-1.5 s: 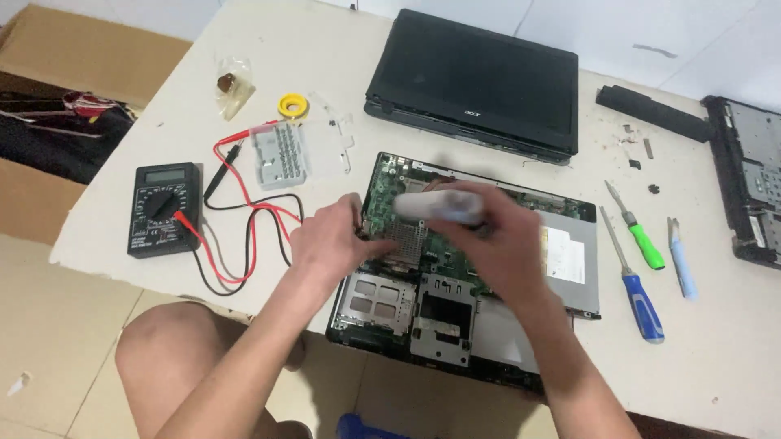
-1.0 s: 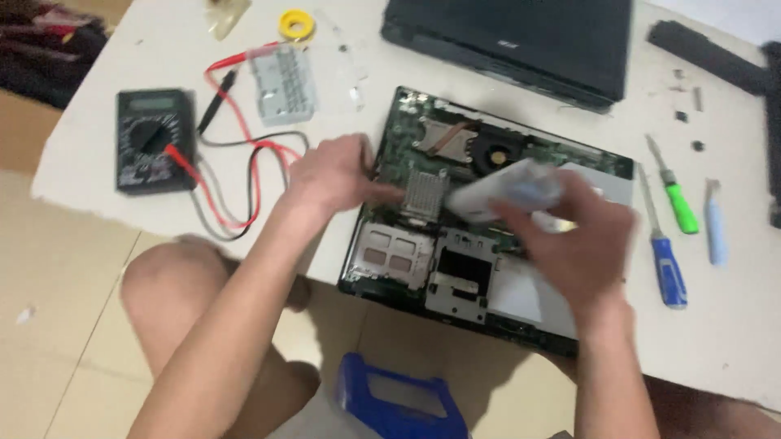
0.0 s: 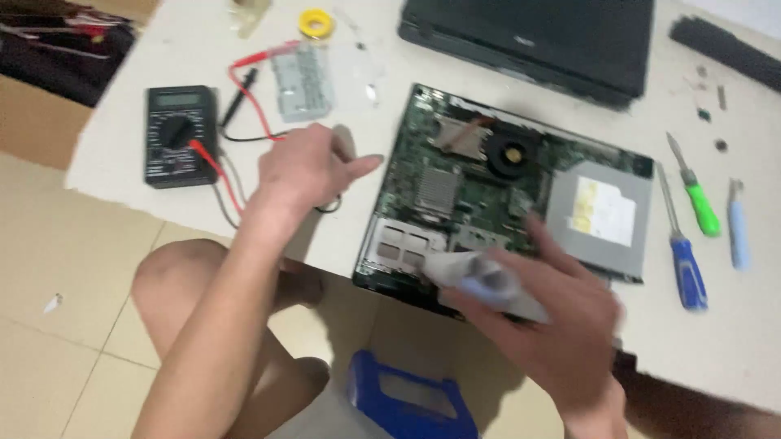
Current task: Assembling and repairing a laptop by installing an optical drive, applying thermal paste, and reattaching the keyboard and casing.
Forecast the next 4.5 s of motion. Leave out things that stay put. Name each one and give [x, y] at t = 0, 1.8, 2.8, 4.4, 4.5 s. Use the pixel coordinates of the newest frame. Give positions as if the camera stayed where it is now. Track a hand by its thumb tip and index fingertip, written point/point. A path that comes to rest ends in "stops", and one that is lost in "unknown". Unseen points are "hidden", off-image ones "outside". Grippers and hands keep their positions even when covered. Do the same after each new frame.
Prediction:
white cleaning brush: [486, 283] [746, 301] outside stops
left hand: [380, 159]/[351, 178] [396, 162]/[360, 162] [229, 65]/[200, 38] unknown
right hand: [453, 280]/[477, 251] outside outside outside outside

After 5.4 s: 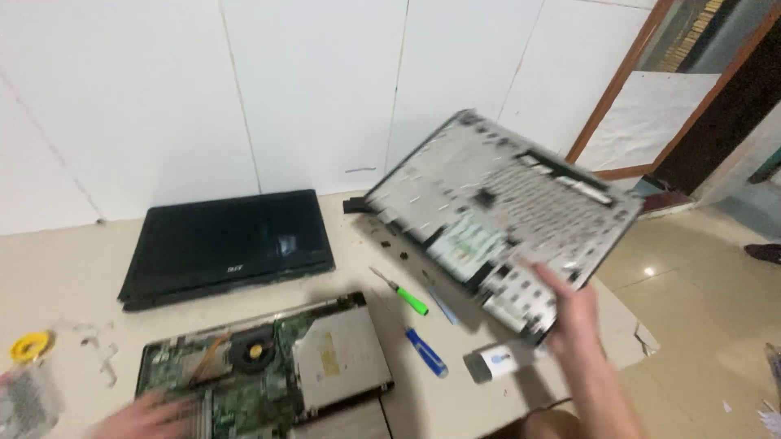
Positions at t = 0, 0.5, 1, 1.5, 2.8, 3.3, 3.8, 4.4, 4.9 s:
black laptop keyboard top case: [503, 222] outside [221, 326] [351, 322] [234, 330] [391, 227] [434, 219] [482, 210] [248, 383]
laptop base with motherboard: [262, 378] [262, 378] [262, 378] [262, 378] [262, 378] [262, 378] [258, 424] [250, 414] hidden
right hand: [527, 270]/[537, 258] [430, 394]/[386, 362] [391, 350]/[375, 351] [497, 312]/[492, 298] [387, 297]/[394, 269] [507, 287]/[500, 272] unknown

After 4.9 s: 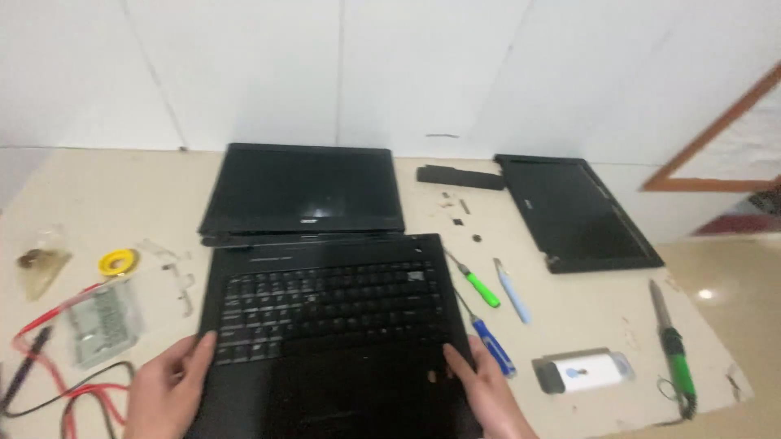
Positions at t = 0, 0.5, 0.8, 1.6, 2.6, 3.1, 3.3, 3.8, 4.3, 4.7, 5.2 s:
black laptop keyboard top case: [330, 341] [323, 348] [333, 356] [337, 377] [347, 378] [343, 386] [345, 391] [338, 403] [342, 376] stops
left hand: [211, 340]/[198, 377] [215, 353]/[198, 336] [221, 357]/[202, 344] [227, 357]/[204, 342] outside outside outside outside [201, 423]/outside [215, 437]/outside [227, 343]/[213, 362]
right hand: [450, 346]/[449, 346] [441, 360]/[454, 334] [439, 360]/[451, 336] [438, 391]/[465, 349] outside outside outside outside [397, 310]/[411, 270] [388, 313]/[403, 275] [384, 314]/[401, 276]

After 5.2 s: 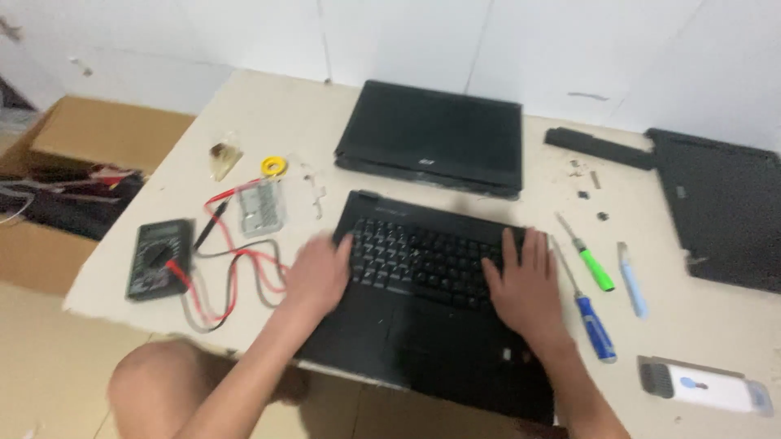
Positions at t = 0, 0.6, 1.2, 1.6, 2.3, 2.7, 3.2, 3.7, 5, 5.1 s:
left hand: [348, 247]/[331, 260] [389, 212]/[382, 193] [471, 220]/[457, 222] [460, 214]/[450, 216] [472, 225]/[456, 222] [467, 231]/[464, 221] [473, 228]/[460, 218] [510, 275]/[497, 238] [433, 316]/[432, 272] [424, 298]/[432, 264]
right hand: [483, 262]/[507, 233] [486, 251]/[513, 228] [475, 223]/[492, 217] [476, 217]/[484, 227] [478, 220]/[485, 225] [481, 213]/[485, 223] [499, 212]/[509, 211] [502, 230]/[525, 208] [441, 314]/[463, 275] [441, 315]/[462, 275]

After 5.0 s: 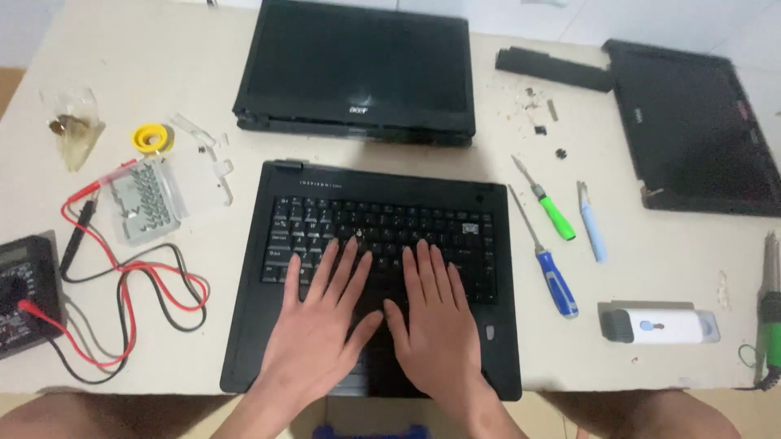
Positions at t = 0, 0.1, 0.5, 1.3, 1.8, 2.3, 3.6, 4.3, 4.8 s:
black laptop keyboard top case: [378, 278] [375, 279] [379, 278] [384, 274] [395, 250] [338, 246] [395, 280] [390, 279] [407, 281]
left hand: [377, 309]/[370, 255] [364, 290]/[369, 245] [359, 241]/[343, 185] [276, 235]/[265, 201] [326, 268]/[273, 216] [325, 269]/[324, 216] [360, 270]/[343, 228] [322, 256]/[305, 213] [314, 250]/[289, 214]
right hand: [388, 300]/[408, 249] [387, 301]/[406, 251] [413, 294]/[420, 242] [452, 243]/[472, 196] [476, 234]/[483, 188] [194, 146]/[193, 143] [232, 118]/[215, 122] [564, 279]/[562, 276] [526, 267]/[525, 263]

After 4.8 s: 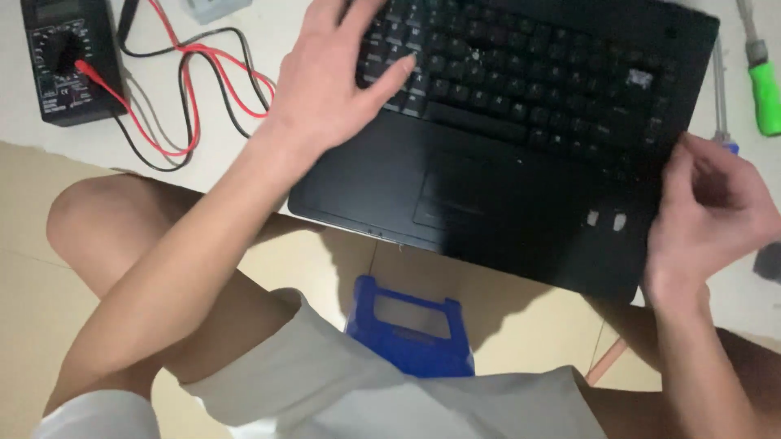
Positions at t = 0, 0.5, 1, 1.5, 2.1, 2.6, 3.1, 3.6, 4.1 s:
black laptop keyboard top case: [512, 128] [514, 139] [436, 283] [488, 199] [497, 55] [482, 156] [479, 195] [479, 199] [486, 201]
left hand: [402, 56]/outside [401, 197]/[328, 174] [339, 373]/[305, 334] [375, 246]/[313, 221] [428, 94]/[412, 36] [424, 82]/[412, 33] [412, 73]/[414, 45] stops
right hand: [688, 145]/[690, 138] [676, 271]/[665, 239] [707, 379]/[715, 370] [635, 105]/[637, 93] [608, 160]/[601, 173] [480, 53]/[483, 42] [406, 20]/[403, 8] [412, 15]/[403, 1] [427, 20]/[408, 11]

